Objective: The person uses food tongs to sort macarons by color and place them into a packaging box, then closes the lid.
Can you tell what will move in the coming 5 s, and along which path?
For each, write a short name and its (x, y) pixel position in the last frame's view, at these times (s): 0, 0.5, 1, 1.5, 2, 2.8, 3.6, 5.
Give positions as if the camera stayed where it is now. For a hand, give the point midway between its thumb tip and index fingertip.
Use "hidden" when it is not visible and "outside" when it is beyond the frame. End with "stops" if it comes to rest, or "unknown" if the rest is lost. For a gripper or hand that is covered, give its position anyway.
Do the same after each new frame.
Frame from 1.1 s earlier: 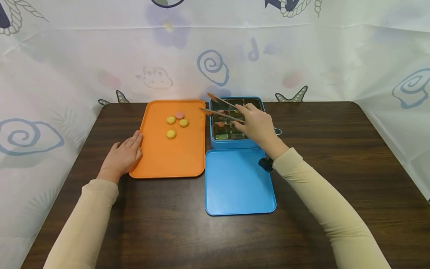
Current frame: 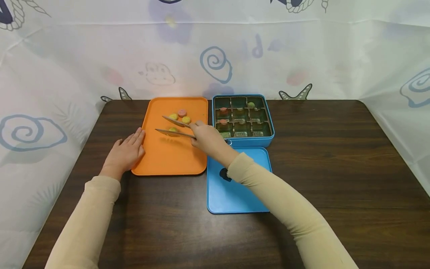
metal food tongs: (189, 132) (188, 133) (189, 134) (190, 133) (211, 120) (262, 122) (265, 126) (227, 110)
yellow macaron: (173, 132) (173, 132) (173, 132) (173, 129) (191, 112) (239, 111) (242, 117) hidden
right hand: (185, 133) (184, 135) (185, 137) (185, 135) (207, 121) (257, 123) (261, 126) (220, 110)

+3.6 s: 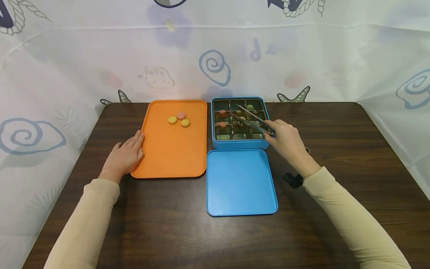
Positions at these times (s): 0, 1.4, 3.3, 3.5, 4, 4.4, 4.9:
metal food tongs: (264, 128) (226, 113) (194, 129) (192, 130) (192, 131) (197, 132) (222, 122)
right hand: (259, 128) (219, 113) (191, 134) (190, 135) (189, 137) (192, 134) (217, 124)

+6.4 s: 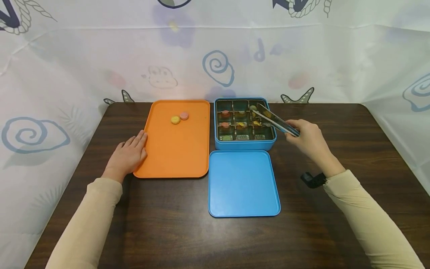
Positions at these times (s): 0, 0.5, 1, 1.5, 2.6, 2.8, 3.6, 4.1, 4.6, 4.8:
metal food tongs: (284, 126) (277, 123) (258, 113) (232, 105) (195, 120) (193, 121) (193, 125) (194, 124) (206, 115) (218, 113)
right hand: (281, 128) (274, 125) (254, 114) (227, 106) (189, 122) (188, 122) (188, 127) (189, 125) (201, 117) (213, 114)

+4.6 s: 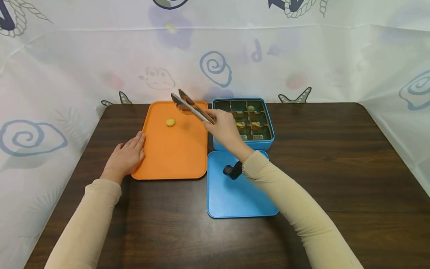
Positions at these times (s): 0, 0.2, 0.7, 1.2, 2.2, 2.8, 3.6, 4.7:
metal food tongs: (204, 116) (216, 113) (256, 119) (271, 135) (271, 138) (268, 136) (236, 123) (190, 128)
pink macaron: hidden hidden hidden (248, 119) (245, 129) (238, 138) stops
right hand: (198, 117) (210, 114) (252, 120) (269, 137) (269, 140) (268, 138) (232, 124) (183, 127)

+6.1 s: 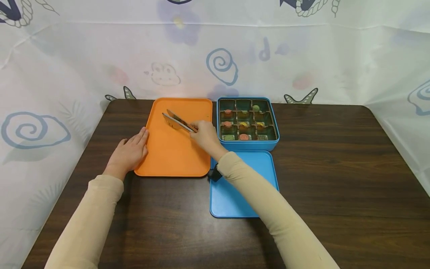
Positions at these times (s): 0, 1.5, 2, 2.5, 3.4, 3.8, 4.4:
metal food tongs: (189, 129) (231, 114) (278, 130) (292, 140) (292, 140) (309, 137) hidden
yellow macaron: (174, 120) hidden hidden (264, 138) stops
right hand: (184, 128) (227, 116) (275, 130) (291, 142) (292, 141) (305, 136) unknown

